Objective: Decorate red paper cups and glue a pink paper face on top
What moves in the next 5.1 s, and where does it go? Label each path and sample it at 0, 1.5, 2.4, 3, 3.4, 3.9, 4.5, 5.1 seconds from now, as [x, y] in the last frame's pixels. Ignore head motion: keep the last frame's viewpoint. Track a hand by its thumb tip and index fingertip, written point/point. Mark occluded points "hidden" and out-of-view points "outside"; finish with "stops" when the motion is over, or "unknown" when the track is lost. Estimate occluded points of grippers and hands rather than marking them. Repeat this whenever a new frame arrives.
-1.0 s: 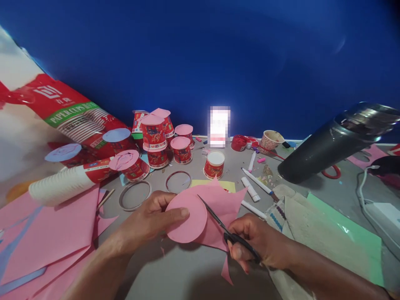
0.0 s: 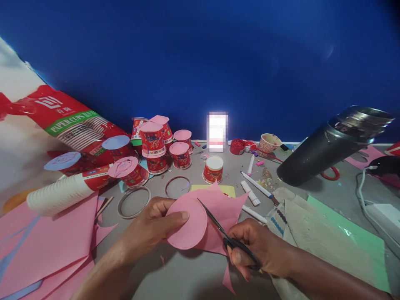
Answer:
black scissors: [226, 238] [226, 242] [227, 248] [226, 245] [226, 245] [227, 250] [229, 247] [227, 254]
pink paper circle: [186, 223] [185, 230] [182, 241] [179, 237] [181, 238] [181, 246] [181, 250] [184, 258]
pink paper sheet: [220, 217] [215, 234] [213, 249] [209, 251] [210, 252] [212, 252] [212, 256] [214, 259]
left hand: [192, 213]/[172, 232] [193, 222]/[183, 236] [191, 235]/[178, 245] [190, 227]/[181, 241] [191, 227]/[183, 240] [191, 236]/[179, 249] [192, 241]/[182, 251] [197, 250]/[185, 259]
right hand: [230, 259]/[237, 263] [230, 262]/[236, 268] [230, 276]/[237, 274] [228, 274]/[238, 273] [228, 271]/[238, 274] [228, 280]/[238, 279] [230, 274]/[238, 272] [228, 287]/[237, 283]

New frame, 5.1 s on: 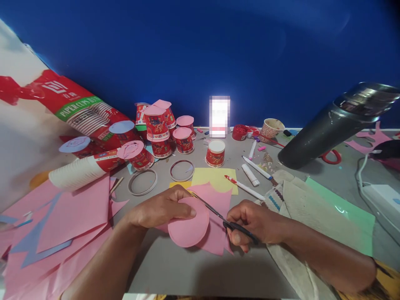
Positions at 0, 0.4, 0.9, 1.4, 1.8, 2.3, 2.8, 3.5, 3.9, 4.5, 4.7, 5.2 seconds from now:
black scissors: [226, 223] [227, 223] [228, 216] [251, 193] [252, 190] [250, 176] [268, 161] [273, 163] [274, 163] [279, 168] stops
pink paper circle: [188, 223] [189, 223] [190, 219] [221, 204] [222, 200] [213, 188] [211, 184] [214, 190] [215, 191] [216, 183] [211, 181] [208, 183]
white pen with red-stained tip: [244, 187] [244, 187] [244, 187] [244, 187] [244, 187] [244, 187] [244, 187] [244, 187] [244, 187] [257, 169] [262, 168] [260, 176]
left hand: [199, 216]/[189, 224] [199, 218]/[189, 225] [200, 212]/[188, 220] [224, 189]/[216, 212] [232, 198]/[223, 198] [220, 185]/[213, 187] [205, 185]/[210, 188] [204, 194]/[214, 197] [205, 194]/[214, 196] [208, 186]/[216, 190] [203, 180]/[210, 186] [206, 185]/[209, 186]
right hand: [226, 245]/[234, 245] [226, 245]/[234, 246] [224, 233]/[235, 235] [228, 211]/[228, 199] [228, 200]/[231, 194] [233, 180]/[248, 184] [264, 169]/[270, 163] [273, 172]/[276, 171] [272, 170]/[270, 172] [246, 175]/[249, 179] [249, 172]/[249, 170] [243, 176]/[241, 171]

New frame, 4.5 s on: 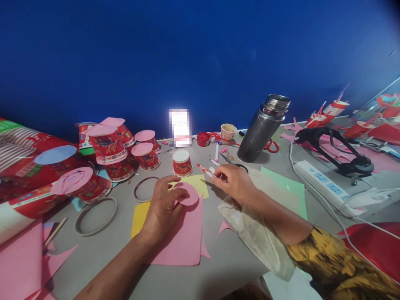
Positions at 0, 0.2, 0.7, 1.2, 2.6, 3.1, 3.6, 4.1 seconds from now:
pink paper circle: [186, 194] [179, 193] [176, 196] [182, 191] [185, 197] [188, 199] stops
white pen with red-stained tip: [209, 172] [212, 170] [209, 176] [208, 175] [197, 191] [204, 179] [203, 180] [207, 174]
pale yellow paper: [195, 184] [195, 184] [195, 184] [195, 184] [194, 206] stops
left hand: [177, 199]/[187, 201] [171, 195]/[179, 198] [174, 199]/[178, 199] [183, 199]/[188, 201] [184, 201]/[191, 200] [185, 208]/[191, 210] [179, 202]/[185, 198] [185, 209]/[189, 217]
right hand: [212, 179]/[216, 181] [214, 176]/[215, 173] [210, 180]/[208, 176] [213, 179]/[207, 175] [206, 194]/[198, 188] [209, 183]/[205, 178] [209, 185]/[205, 179] [212, 178]/[209, 176]

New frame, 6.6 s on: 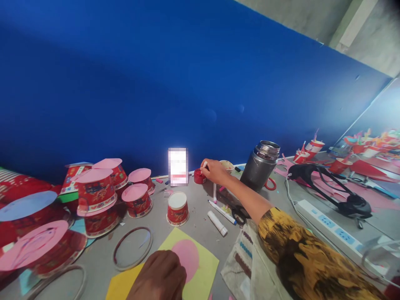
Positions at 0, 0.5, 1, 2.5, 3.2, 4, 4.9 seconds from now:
white pen with red-stained tip: [206, 167] [209, 165] [211, 162] [198, 256] [198, 259] [196, 259] [198, 254]
right hand: [203, 168]/[201, 169] [205, 167]/[204, 169] [209, 165]/[208, 165] [189, 258]/[189, 261] [192, 262]/[189, 263] [187, 267]/[187, 262] [189, 260]/[189, 257]

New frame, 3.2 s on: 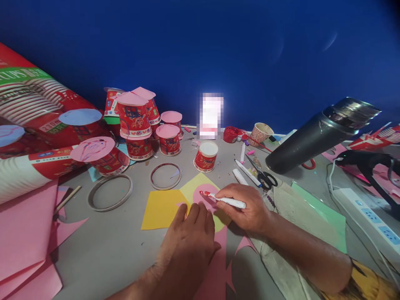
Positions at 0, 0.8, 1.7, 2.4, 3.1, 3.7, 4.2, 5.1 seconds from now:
white pen with red-stained tip: [224, 200] [221, 200] [223, 196] [229, 194] [223, 196] [223, 195] [226, 195] [228, 193]
right hand: [218, 201]/[215, 200] [213, 203]/[211, 199] [215, 198]/[213, 196] [221, 193]/[220, 194] [215, 197]/[214, 195] [215, 196]/[215, 195] [217, 195]/[217, 194] [218, 192]/[219, 195]

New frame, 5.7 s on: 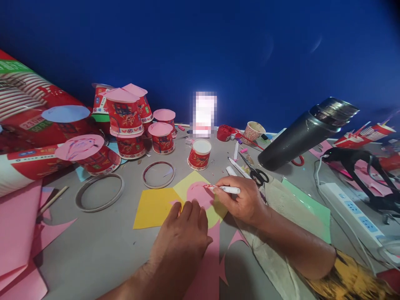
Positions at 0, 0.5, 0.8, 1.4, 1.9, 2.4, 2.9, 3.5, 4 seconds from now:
white pen with red-stained tip: [223, 188] [224, 188] [226, 187] [217, 191] [214, 193] [213, 193] [214, 192] [217, 192] [218, 191]
right hand: [215, 188]/[216, 193] [218, 185]/[219, 191] [219, 184]/[220, 190] [209, 190]/[210, 193] [205, 193]/[205, 193] [204, 193]/[204, 194] [205, 194]/[204, 194] [208, 192]/[209, 195] [211, 191]/[210, 193]

